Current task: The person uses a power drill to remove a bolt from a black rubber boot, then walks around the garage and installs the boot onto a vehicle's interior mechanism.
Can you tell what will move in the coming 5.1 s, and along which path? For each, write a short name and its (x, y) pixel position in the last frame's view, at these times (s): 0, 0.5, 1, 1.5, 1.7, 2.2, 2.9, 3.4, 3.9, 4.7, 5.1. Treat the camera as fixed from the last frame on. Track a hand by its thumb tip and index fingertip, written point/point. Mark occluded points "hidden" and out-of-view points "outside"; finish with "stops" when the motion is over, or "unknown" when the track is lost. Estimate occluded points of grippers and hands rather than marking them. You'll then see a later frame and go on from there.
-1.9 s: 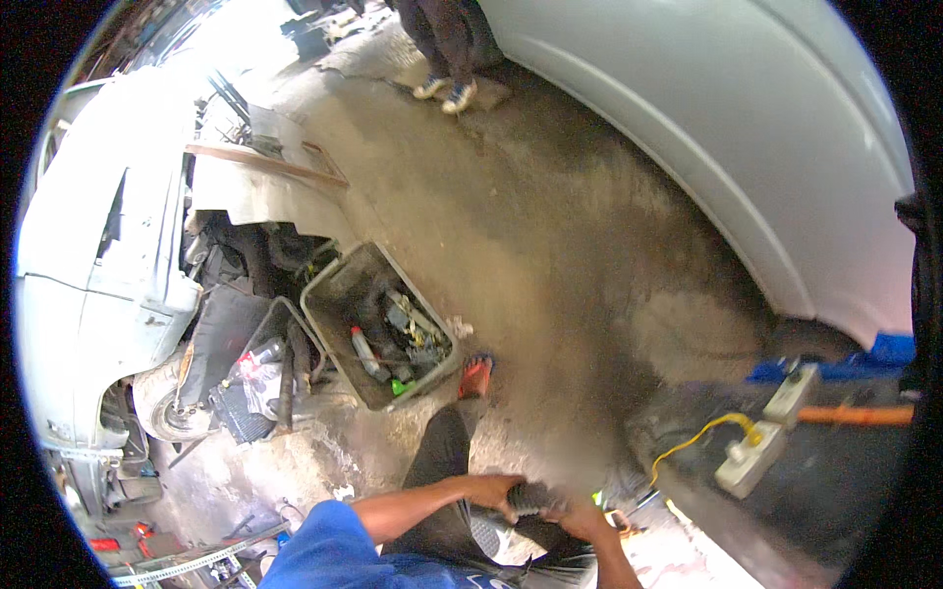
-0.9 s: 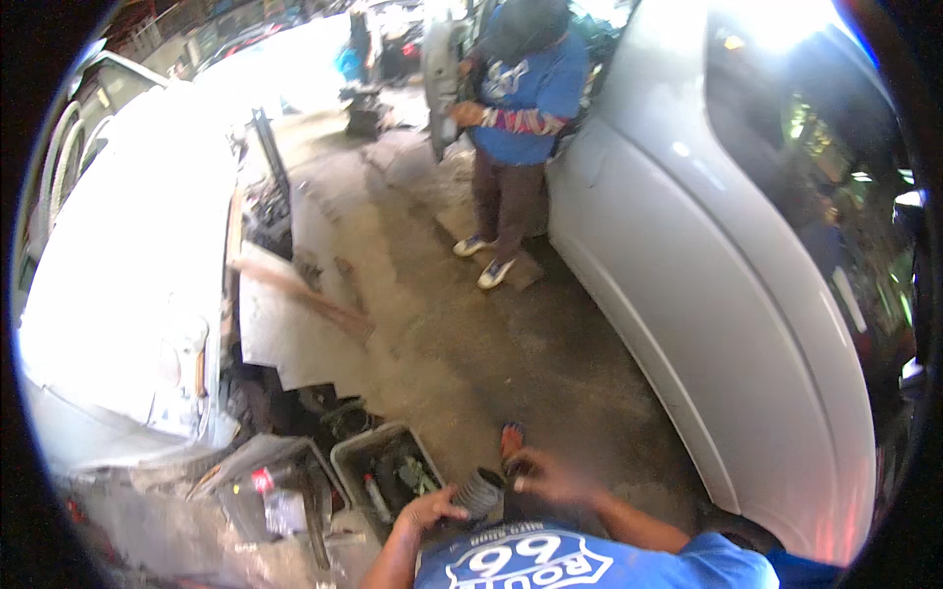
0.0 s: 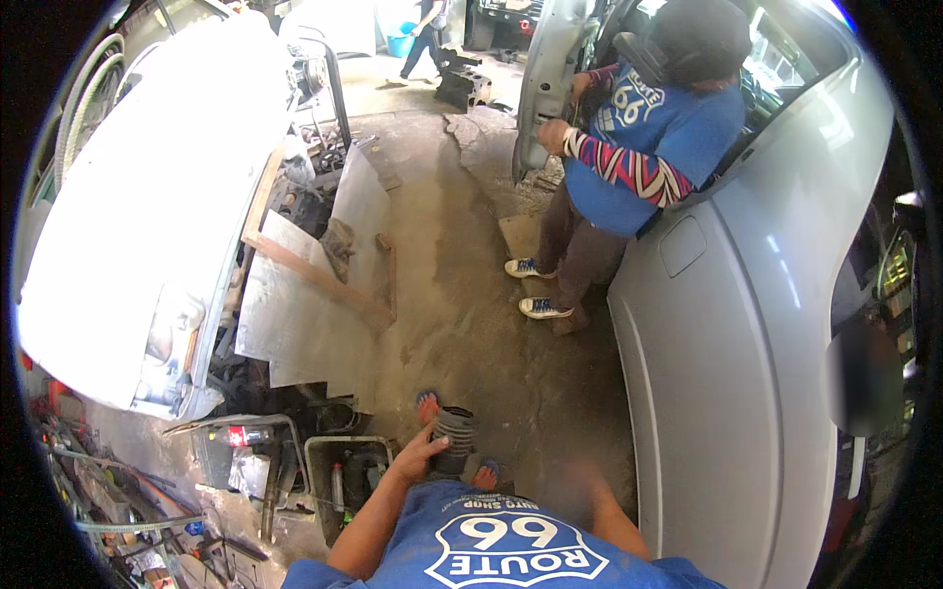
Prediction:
black ribbed rubber boot: (452, 439) (401, 290) (415, 186) (443, 115) (443, 101) (425, 68) (423, 36) (413, 37) (429, 23) (414, 15) (385, 17)
left hand: (446, 437)/(452, 423) (398, 281)/(400, 280) (417, 182)/(417, 185) (446, 114)/(446, 114) (448, 101)/(446, 100) (430, 71)/(425, 64) (418, 32)/(418, 36) (409, 36)/(410, 40) (422, 25)/(421, 28) (412, 16)/(410, 20) (380, 20)/(379, 23)
right hand: (552, 470)/(556, 463) (523, 405)/(525, 409) (498, 331)/(500, 332) (481, 250)/(488, 259) (480, 234)/(487, 244) (457, 80)/(460, 85) (423, 32)/(423, 34) (414, 29)/(413, 35) (425, 18)/(425, 26) (410, 12)/(410, 14) (386, 16)/(379, 14)

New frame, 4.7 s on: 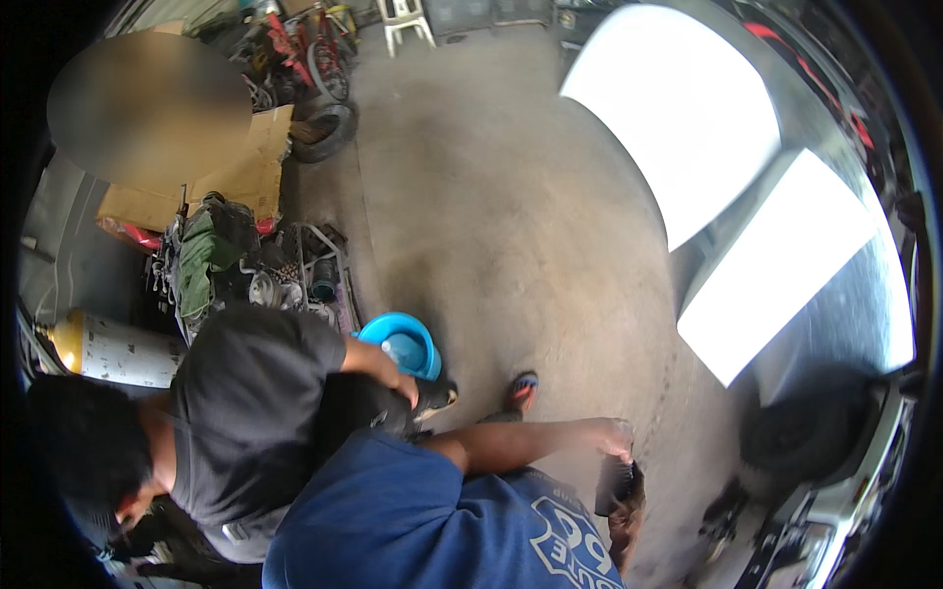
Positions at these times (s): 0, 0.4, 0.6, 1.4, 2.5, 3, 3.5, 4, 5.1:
black ribbed rubber boot: (617, 484) (646, 327) (663, 262) (578, 113) (497, 32) (474, 14) (437, 0) (395, 1) outside
left hand: (624, 465)/(616, 456) (634, 312)/(628, 309) (654, 248)/(650, 259) (569, 116)/(567, 122) (487, 34)/(486, 35) (472, 15)/(473, 17) outside outside/(390, 1) outside
right hand: (597, 490)/(628, 461) (641, 338)/(652, 297) (663, 279)/(663, 238) (575, 111)/(565, 98) (506, 35)/(501, 26) (478, 11)/(479, 12) outside/(442, 5) outside/(401, 4) outside

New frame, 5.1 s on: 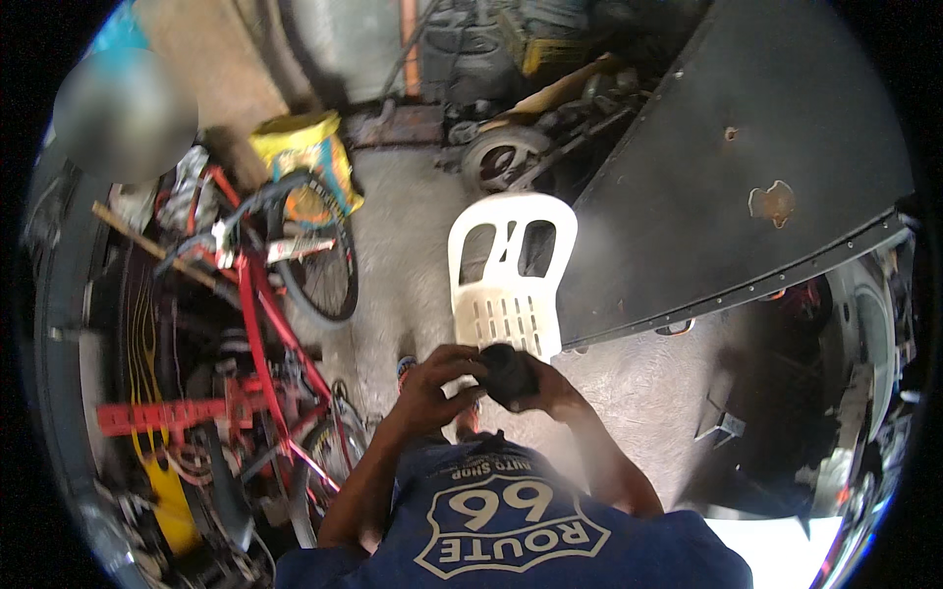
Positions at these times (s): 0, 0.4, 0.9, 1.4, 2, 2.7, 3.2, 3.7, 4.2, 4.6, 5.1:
black ribbed rubber boot: (507, 375) (516, 349) (539, 423) (562, 571) outside outside outside outside hidden hidden hidden
small black rubber piece: hidden hidden hidden (589, 535) outside outside outside outside hidden hidden hidden
left hand: (480, 394)/(481, 373) (511, 344)/(514, 332) (546, 392)/(544, 388) (578, 550)/(581, 545) outside outside outside outside unknown
right hand: (506, 411)/(499, 358) (524, 383)/(539, 352) (531, 442)/(555, 429) outside/(564, 561) outside outside outside outside unknown

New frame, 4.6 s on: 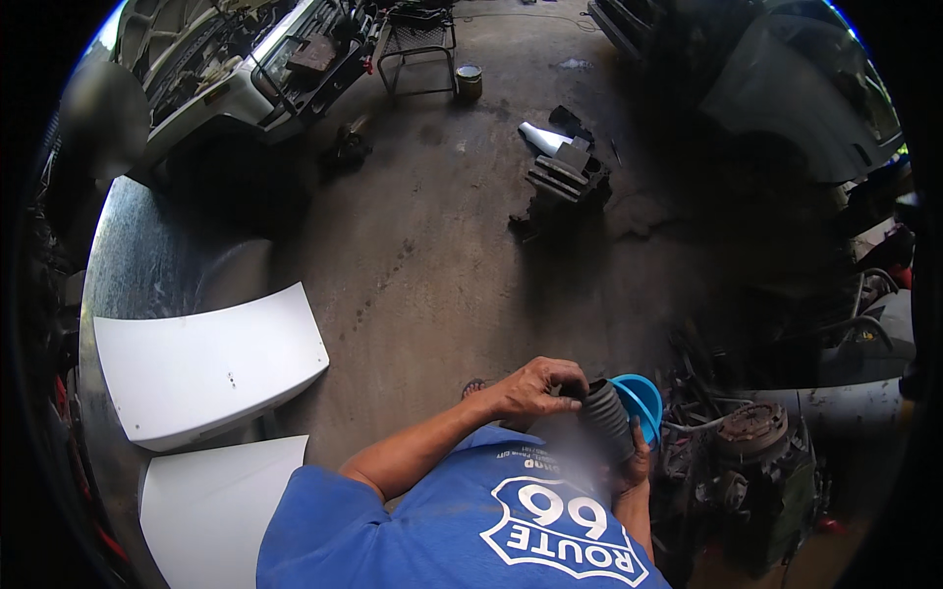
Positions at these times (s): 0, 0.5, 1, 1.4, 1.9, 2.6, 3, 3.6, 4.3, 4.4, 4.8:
black ribbed rubber boot: (609, 420) (706, 255) (754, 220) (795, 230) (817, 203) (851, 223) (859, 234) (870, 224) (878, 223) stops
small black rubber piece: (612, 406) (679, 216) (739, 188) (772, 171) hidden hidden hidden hidden hidden hidden hidden
left hand: (580, 411)/(581, 398) (683, 223)/(683, 218) (747, 196)/(740, 198) (778, 180)/(774, 178) (821, 206)/(811, 206) (849, 217)/(845, 227) (860, 228)/(855, 242) (872, 222)/(869, 230) (878, 222)/(877, 227) stops
right hand: (644, 415)/(591, 419) (726, 263)/(686, 268) (768, 225)/(749, 226) (805, 234)/(789, 234) (820, 205)/(820, 215) (855, 224)/(854, 228) (863, 238)/(864, 241) (873, 225)/(871, 228) (880, 222)/(879, 225) stops

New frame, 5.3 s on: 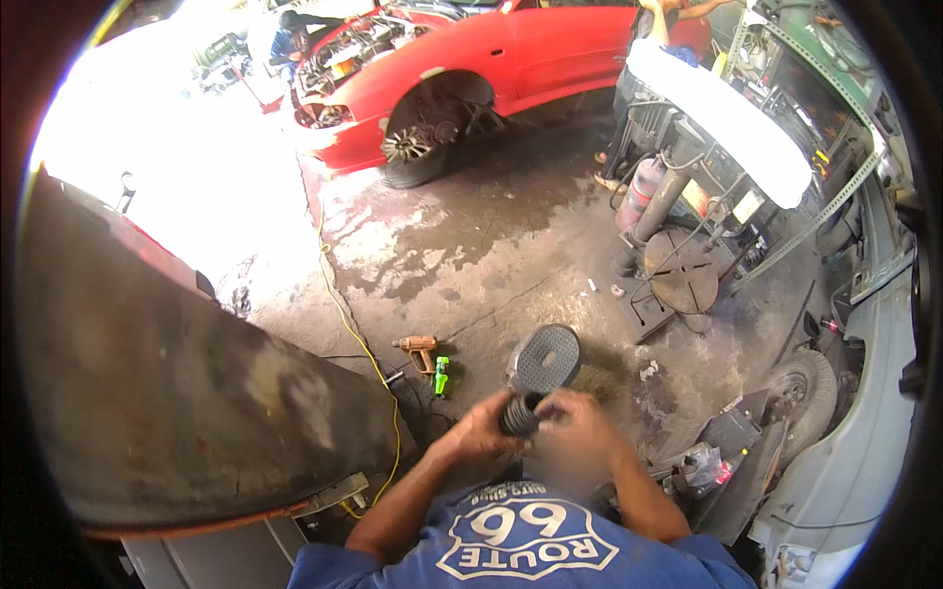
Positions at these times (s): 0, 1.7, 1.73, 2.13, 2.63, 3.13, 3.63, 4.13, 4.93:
black ribbed rubber boot: (520, 415) (569, 86) (571, 86) (581, 75) (595, 58) (625, 53) (647, 67) (667, 64) (706, 95)
left hand: (523, 444)/(521, 393) (562, 95)/(573, 86) (562, 94)/(574, 85) (573, 78)/(587, 73) (592, 62)/(599, 64) (622, 54)/(628, 59) (641, 65)/(652, 72) (670, 64)/(677, 72) (708, 89)/(709, 104)
right hand: (542, 426)/(540, 412) (571, 82)/(574, 88) (572, 80)/(575, 86) (581, 72)/(586, 78) (598, 55)/(602, 59) (629, 53)/(632, 56) (649, 64)/(652, 72) (671, 64)/(674, 72) (703, 87)/(704, 102)

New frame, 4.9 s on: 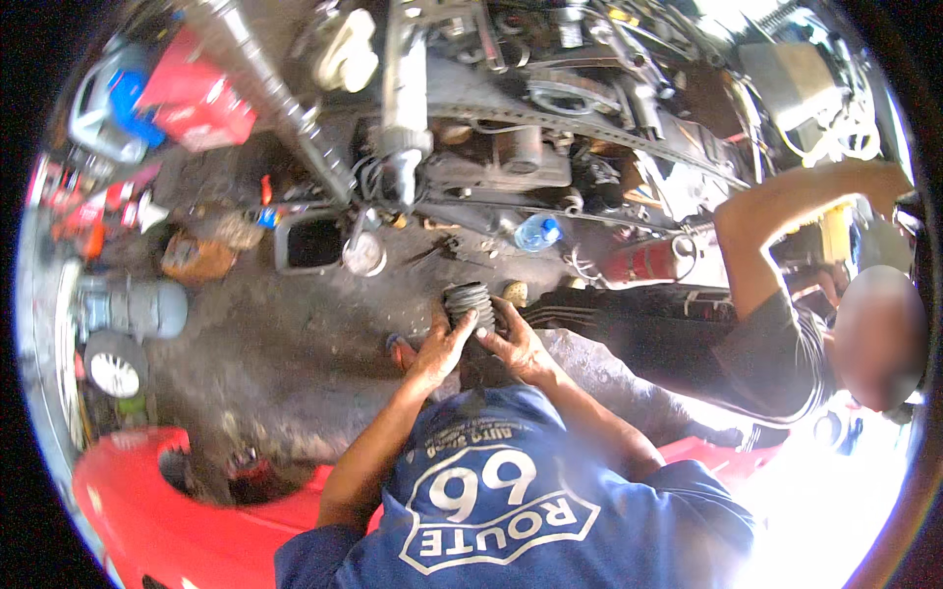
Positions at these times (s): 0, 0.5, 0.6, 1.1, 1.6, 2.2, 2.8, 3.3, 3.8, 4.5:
black ribbed rubber boot: (469, 312) (571, 223) (570, 219) (568, 218) (566, 218) (564, 223) (561, 242) (561, 239) (560, 228) (551, 286)
small black rubber piece: hidden (368, 403) (367, 422) (404, 371) (388, 410) (393, 406) (397, 391) (394, 397) (381, 394) (404, 371)
left hand: (472, 313)/(437, 295) (382, 405)/(367, 400) (380, 423)/(366, 419) (415, 372)/(408, 369) (398, 409)/(389, 405) (405, 407)/(396, 400) (410, 391)/(398, 388) (408, 395)/(390, 392) (396, 391)/(384, 387) (419, 385)/(407, 355)
right hand: (477, 334)/(487, 300) (568, 230)/(582, 233) (567, 227)/(580, 231) (558, 224)/(577, 229) (550, 218)/(575, 227) (547, 223)/(571, 229) (562, 228)/(566, 230) (560, 226)/(559, 226) (547, 204)/(581, 209) (534, 262)/(543, 261)

